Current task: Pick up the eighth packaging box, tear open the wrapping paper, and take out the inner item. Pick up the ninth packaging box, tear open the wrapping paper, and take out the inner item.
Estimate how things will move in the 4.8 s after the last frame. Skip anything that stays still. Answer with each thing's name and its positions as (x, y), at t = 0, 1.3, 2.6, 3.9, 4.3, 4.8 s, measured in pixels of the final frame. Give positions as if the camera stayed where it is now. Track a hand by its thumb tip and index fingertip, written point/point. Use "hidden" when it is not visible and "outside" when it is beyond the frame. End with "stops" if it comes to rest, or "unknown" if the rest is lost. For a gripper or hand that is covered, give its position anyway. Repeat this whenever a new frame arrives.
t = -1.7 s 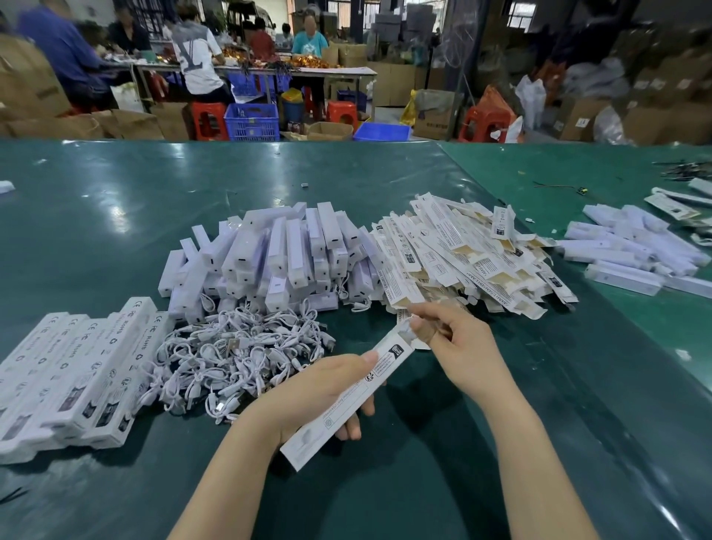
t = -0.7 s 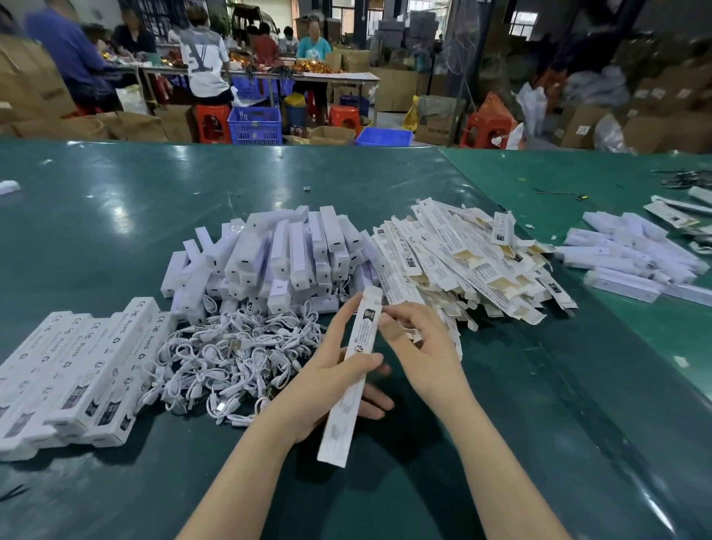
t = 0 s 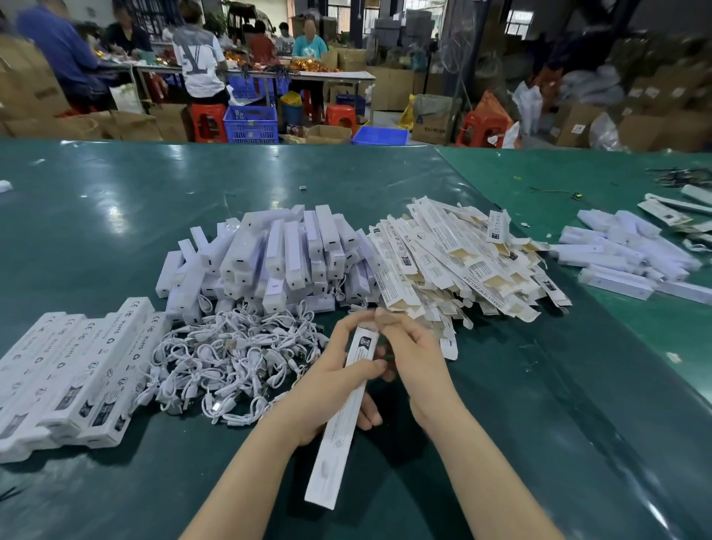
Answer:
long white printed box: (343, 418) (337, 408) (172, 379) (59, 373) (40, 374) (15, 309)
left hand: (386, 366)/(381, 308) (364, 336)/(357, 331) (200, 298)/(227, 298) (95, 317)/(72, 304) outside/(95, 357) (41, 315)/(26, 311)
right hand: (376, 318)/(363, 319) (367, 322)/(357, 318) (295, 338)/(283, 337) (279, 372)/(269, 380) stops

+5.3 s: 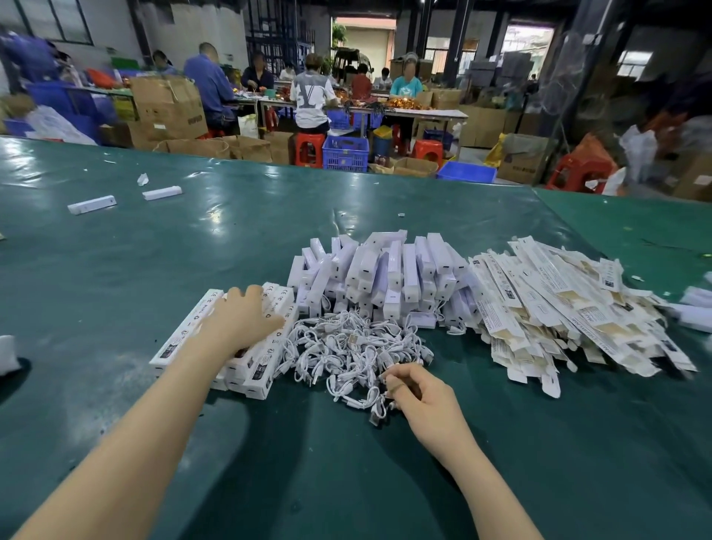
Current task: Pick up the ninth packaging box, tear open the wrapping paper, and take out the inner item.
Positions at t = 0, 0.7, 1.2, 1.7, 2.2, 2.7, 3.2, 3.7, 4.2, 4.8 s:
long white printed box: (236, 334) (241, 321) stops
long white printed box: hidden hidden (531, 291) (451, 355) (450, 411) (444, 413) (445, 418) (436, 439) (449, 447) (442, 453)
left hand: (281, 317)/(257, 290) (422, 336)/(429, 317) (444, 350)/(460, 340) (484, 343)/(492, 373) (473, 353)/(495, 390) (478, 369)/(447, 321) (474, 375)/(456, 337) (485, 395)/(465, 351) (474, 398)/(452, 360) (479, 405)/(450, 345)
right hand: (387, 378)/(382, 380) (487, 339)/(516, 315) (545, 313)/(543, 321) (515, 336)/(505, 330) (461, 350)/(463, 334) (463, 343)/(467, 319) (465, 345)/(462, 329) (460, 354)/(457, 353) (452, 354)/(444, 344) (461, 365)/(447, 363)

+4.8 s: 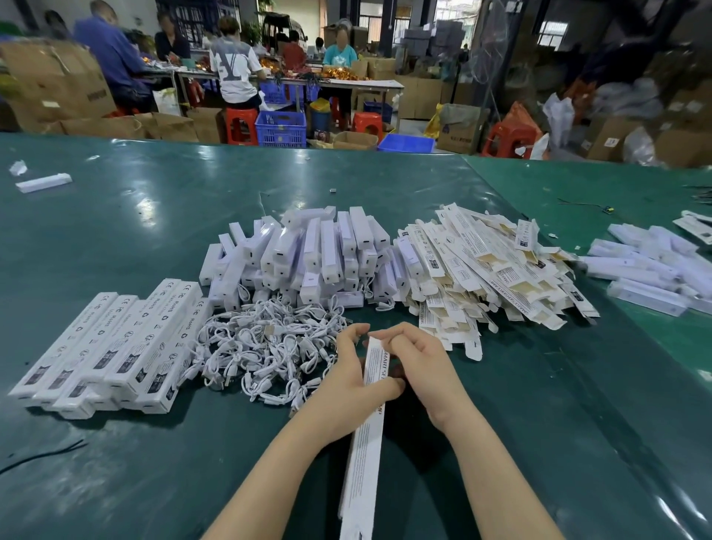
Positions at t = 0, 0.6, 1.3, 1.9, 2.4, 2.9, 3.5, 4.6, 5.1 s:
long white printed box: (366, 436) (408, 364) (322, 323) (305, 314) (336, 326) (366, 363) (376, 375) (357, 378) (351, 387)
white plastic light bar: (306, 215) (306, 215) (306, 215) (326, 198) (347, 180) (443, 274) (464, 287) hidden hidden
left hand: (400, 381)/(372, 323) (393, 392)/(417, 338) (347, 348)/(351, 324) (338, 329)/(334, 313) (326, 301)/(359, 323) (387, 348)/(374, 361) (397, 358)/(385, 368) (385, 361)/(360, 290) (371, 324)/(387, 371)
right hand: (383, 342)/(366, 343) (403, 335)/(398, 331) (368, 246)/(368, 241) (306, 223)/(289, 214) (368, 161)/(372, 154) (476, 263)/(479, 248) (495, 270)/(496, 251) (385, 301)/(381, 298) unknown

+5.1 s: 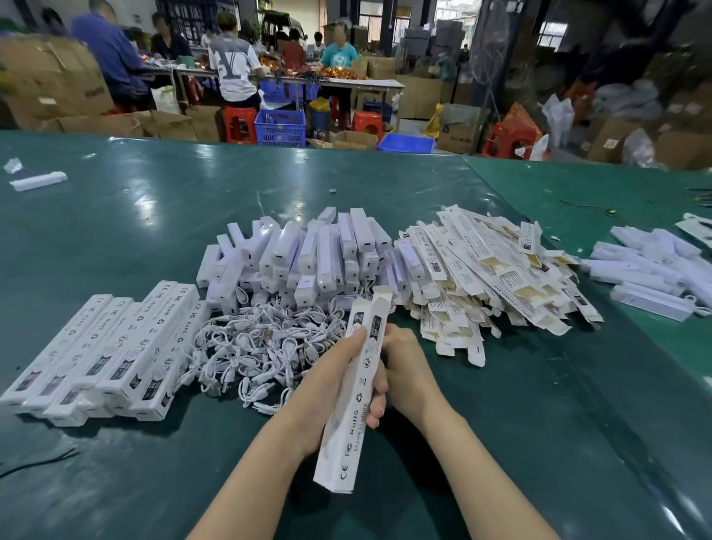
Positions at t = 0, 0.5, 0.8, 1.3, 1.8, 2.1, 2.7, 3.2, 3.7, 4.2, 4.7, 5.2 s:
long white printed box: (353, 395) (331, 370) (340, 373) (333, 374) (358, 408) (359, 408) (355, 407) (354, 408) (358, 414) (360, 417) (358, 413) (356, 426)
coiled white USB cable: hidden hidden (375, 330) (357, 343) (412, 310) (405, 321) hidden hidden hidden hidden hidden hidden
left hand: (373, 330)/(390, 379) (349, 323)/(359, 327) (374, 335)/(364, 329) (361, 329)/(357, 327) (398, 358)/(399, 357) (398, 363)/(401, 353) (390, 361)/(389, 330) (373, 354)/(366, 320) (393, 364)/(366, 312) (404, 378)/(378, 317) (393, 364)/(365, 313) (392, 372)/(364, 318)

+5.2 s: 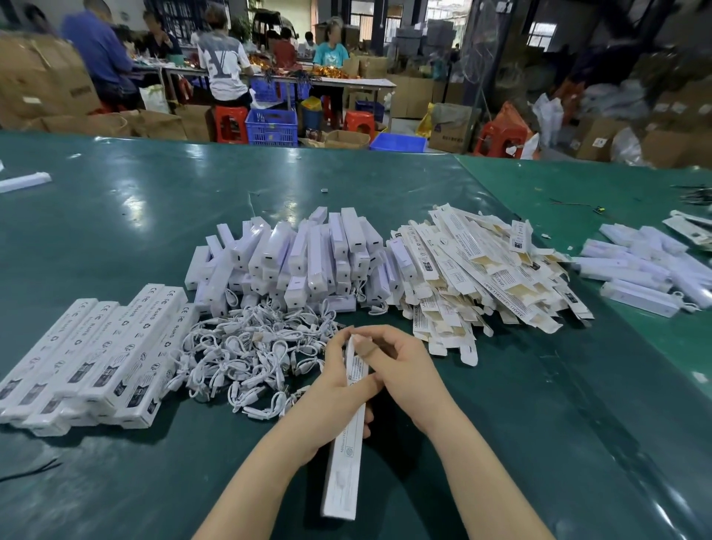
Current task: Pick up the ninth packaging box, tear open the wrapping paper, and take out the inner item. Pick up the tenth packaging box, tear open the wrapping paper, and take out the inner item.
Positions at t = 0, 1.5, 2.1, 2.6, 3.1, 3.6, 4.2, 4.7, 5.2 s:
long white printed box: (348, 429) (187, 276) (222, 322) (226, 294) (226, 325) (81, 308) (73, 348) (72, 342) (72, 342)
left hand: (385, 373)/(355, 319) (224, 298)/(197, 256) (242, 283)/(269, 292) (217, 278)/(175, 257) (247, 313)/(237, 306) (108, 293)/(97, 298) (175, 317)/(142, 294) (252, 297)/(241, 264) (369, 335)/(379, 314)
right hand: (353, 336)/(345, 331) (319, 330)/(314, 313) (264, 327)/(251, 345) (255, 345)/(263, 316) (277, 331)/(290, 300) (303, 344)/(298, 326) (311, 350)/(300, 332) (346, 334)/(339, 318) (422, 304)/(418, 290)

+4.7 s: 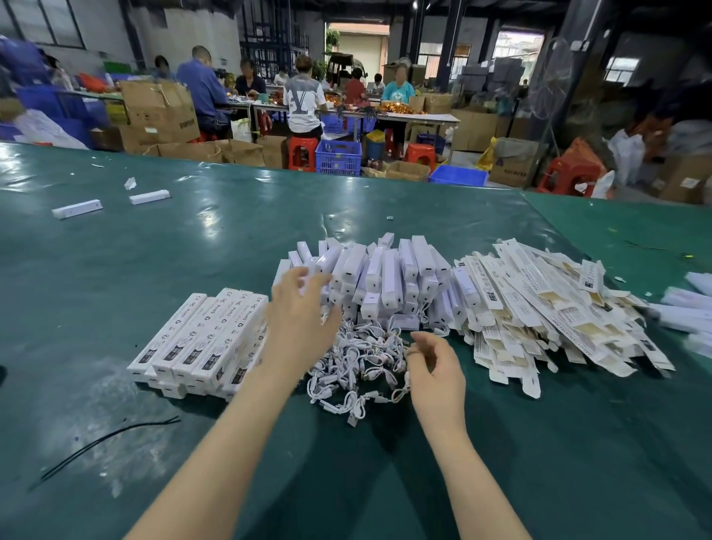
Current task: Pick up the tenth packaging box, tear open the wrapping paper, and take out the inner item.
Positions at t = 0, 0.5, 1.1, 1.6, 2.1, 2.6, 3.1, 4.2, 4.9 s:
long white printed box: hidden hidden (496, 277) (517, 286) (536, 293) (449, 385) (436, 399) (433, 437) (433, 453)
left hand: (334, 306)/(328, 278) (435, 353)/(446, 334) (443, 349)/(459, 339) (462, 314)/(502, 321) (463, 327)/(510, 344) (483, 360)/(484, 344) (463, 355)/(467, 351) (450, 342)/(464, 334) (459, 357)/(461, 336)
right hand: (413, 350)/(409, 333) (486, 331)/(481, 318) (524, 316)/(522, 306) unknown

